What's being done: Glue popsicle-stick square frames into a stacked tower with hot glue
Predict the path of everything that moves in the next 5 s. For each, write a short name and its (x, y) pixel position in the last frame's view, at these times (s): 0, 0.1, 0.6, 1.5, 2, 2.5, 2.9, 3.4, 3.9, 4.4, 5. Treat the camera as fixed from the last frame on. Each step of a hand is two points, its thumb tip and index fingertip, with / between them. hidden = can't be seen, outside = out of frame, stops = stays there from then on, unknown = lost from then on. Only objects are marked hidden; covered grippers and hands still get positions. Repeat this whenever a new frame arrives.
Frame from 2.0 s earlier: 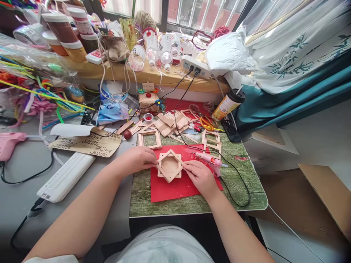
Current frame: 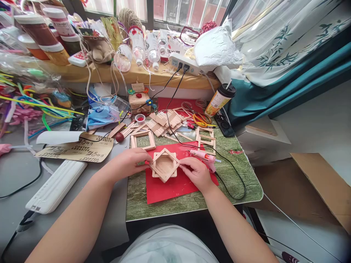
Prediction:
small pink hot glue gun: (203, 157) (203, 157) (203, 157) (205, 158) (204, 158) (203, 157) (203, 163) (203, 160) (206, 160) (206, 155) (198, 165)
left hand: (149, 165)/(151, 164) (149, 166)/(151, 164) (153, 167)/(157, 165) (162, 182)/(164, 177) (162, 180)/(164, 177) (162, 179)/(165, 176) (161, 179)/(165, 176) (162, 179)/(164, 176) (161, 181)/(166, 175) (161, 178)/(167, 169) (150, 162)/(148, 164)
right hand: (182, 166)/(179, 164) (182, 165)/(179, 164) (192, 177)/(188, 174) (200, 162)/(198, 155) (201, 163)/(194, 154) (201, 162)/(193, 157) (199, 163)/(200, 167) (203, 167)/(198, 165) (204, 168)/(203, 162) (201, 161)/(198, 159) (204, 162)/(200, 161)

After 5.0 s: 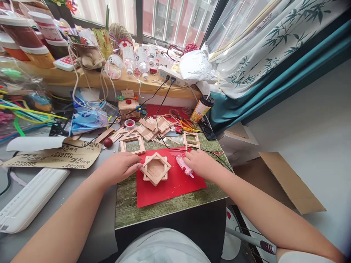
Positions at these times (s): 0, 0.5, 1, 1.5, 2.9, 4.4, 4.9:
small pink hot glue gun: (184, 165) (184, 165) (184, 165) (186, 160) (191, 162) (196, 172) (196, 170)
left hand: (141, 164)/(139, 167) (141, 164)/(142, 165) (143, 161)/(134, 168) (144, 162)/(136, 169) (143, 161)/(138, 166) (174, 159)/(175, 161) (162, 145)/(162, 148)
right hand: (191, 163)/(188, 162) (186, 156)/(186, 158) (191, 158)/(192, 160) (181, 160)/(186, 168) (184, 166)/(184, 165) (187, 172)/(192, 175) (188, 172)/(192, 174)

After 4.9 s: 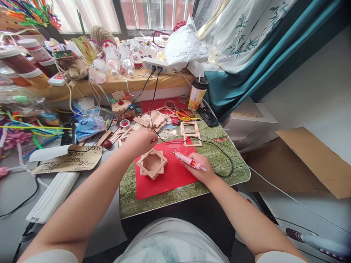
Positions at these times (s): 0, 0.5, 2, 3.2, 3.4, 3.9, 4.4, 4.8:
small pink hot glue gun: (189, 161) (189, 159) (189, 153) (188, 150) stops
left hand: (154, 140)/(155, 143) (147, 143)/(150, 144) (151, 178)/(152, 150) (137, 166)/(140, 162) (137, 165)/(138, 164) stops
right hand: (184, 163)/(189, 165) (184, 161)/(187, 162) (182, 158)/(183, 153) (162, 164)/(157, 156) (165, 163)/(161, 158) stops

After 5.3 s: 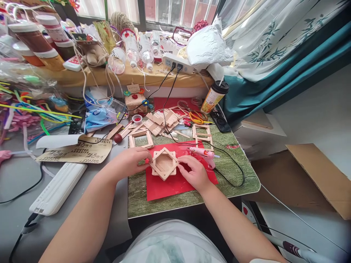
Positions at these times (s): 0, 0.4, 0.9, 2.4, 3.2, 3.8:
left hand: (149, 164)/(151, 162) (149, 166)/(151, 159) (149, 164)/(150, 162) (149, 163)/(149, 164) (155, 164)/(157, 164) (162, 180)/(167, 168)
right hand: (180, 165)/(177, 161) (181, 165)/(178, 160) (182, 164)/(177, 162) (181, 164)/(177, 162) (193, 172)/(189, 168) (202, 159)/(205, 151)

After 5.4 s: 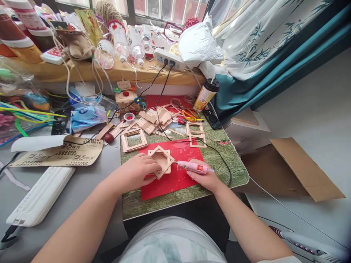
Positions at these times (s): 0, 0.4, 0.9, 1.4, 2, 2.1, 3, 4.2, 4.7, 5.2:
small pink hot glue gun: hidden (197, 168) (192, 171) (190, 171) (189, 172) (189, 171) (189, 171) (188, 172) (188, 172) hidden

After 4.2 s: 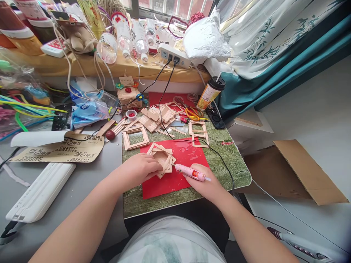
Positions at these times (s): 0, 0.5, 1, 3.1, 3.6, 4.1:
small pink hot glue gun: (191, 172) (192, 172) hidden (209, 161) (208, 163) (194, 171)
left hand: (158, 171)/(160, 175) (158, 171)/(160, 175) (159, 172)/(161, 176) (132, 141)/(128, 149) (141, 154)/(132, 159) (161, 176)/(162, 172)

